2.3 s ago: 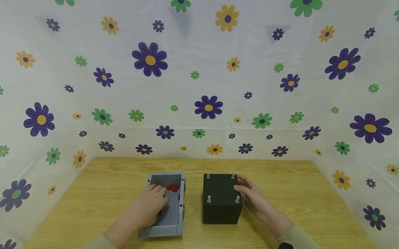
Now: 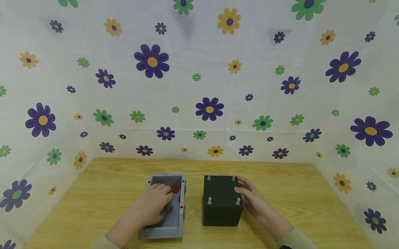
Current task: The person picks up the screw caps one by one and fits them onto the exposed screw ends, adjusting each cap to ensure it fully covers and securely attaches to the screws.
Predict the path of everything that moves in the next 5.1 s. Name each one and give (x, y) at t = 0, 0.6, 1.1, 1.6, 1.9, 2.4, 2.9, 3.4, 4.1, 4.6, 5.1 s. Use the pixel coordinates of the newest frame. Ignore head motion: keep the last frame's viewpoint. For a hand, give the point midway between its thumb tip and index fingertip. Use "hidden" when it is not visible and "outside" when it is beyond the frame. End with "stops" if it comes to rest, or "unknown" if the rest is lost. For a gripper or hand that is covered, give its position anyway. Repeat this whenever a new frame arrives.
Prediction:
red screw cap: (165, 208) (169, 205) (171, 203) (173, 202) (176, 200) (181, 199) (187, 196) (192, 194) (199, 194) (204, 193) (206, 194)
left hand: (164, 200) (168, 198) (168, 196) (170, 194) (172, 194) (177, 192) (183, 189) (187, 188) (194, 188) (199, 187) (201, 188)

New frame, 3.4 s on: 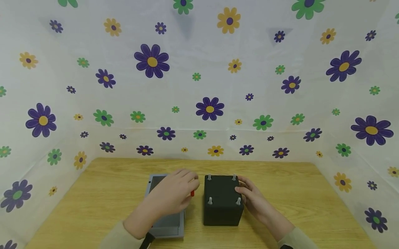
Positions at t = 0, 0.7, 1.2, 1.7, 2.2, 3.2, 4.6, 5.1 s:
red screw cap: (193, 194) (199, 194) (204, 193) (206, 194) (208, 195) (210, 198) stops
left hand: (188, 187) (194, 188) (199, 187) (201, 188) (203, 189) (206, 192) (205, 195) (204, 197)

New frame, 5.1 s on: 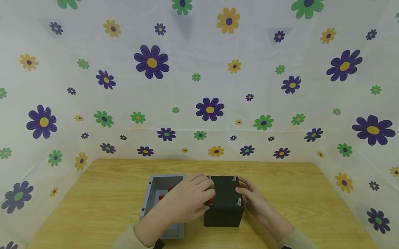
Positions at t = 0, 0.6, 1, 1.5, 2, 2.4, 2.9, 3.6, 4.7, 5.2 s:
left hand: (204, 198) (204, 198) (200, 197) (197, 194) (193, 194) (190, 195) (183, 195) (176, 196) (168, 200) (164, 200)

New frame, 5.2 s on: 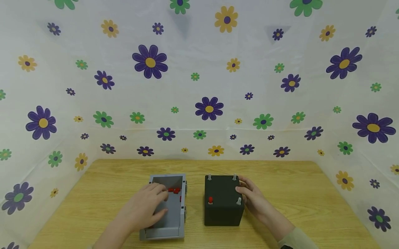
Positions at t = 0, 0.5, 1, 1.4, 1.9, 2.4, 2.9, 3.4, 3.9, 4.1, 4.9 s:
left hand: (164, 200) (160, 201) (156, 203) (155, 205) (157, 207) (156, 205) (156, 206) (155, 204) stops

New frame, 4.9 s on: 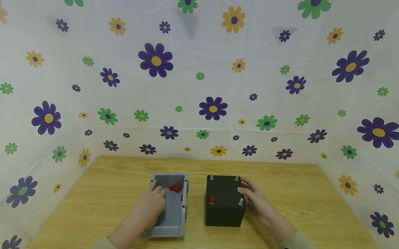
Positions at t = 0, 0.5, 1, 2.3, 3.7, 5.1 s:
left hand: (153, 202) (156, 201) (166, 198) (169, 193) (175, 186) (184, 177)

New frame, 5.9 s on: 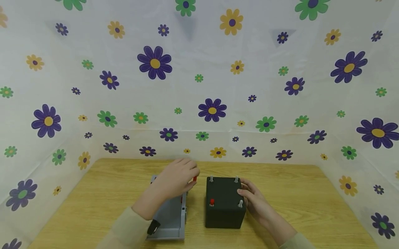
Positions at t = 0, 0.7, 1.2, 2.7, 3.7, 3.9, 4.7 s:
red screw cap: (195, 178) (200, 176) (204, 174) (209, 172) (212, 173) (212, 174) (211, 178)
left hand: (190, 176) (195, 174) (199, 172) (204, 171) stops

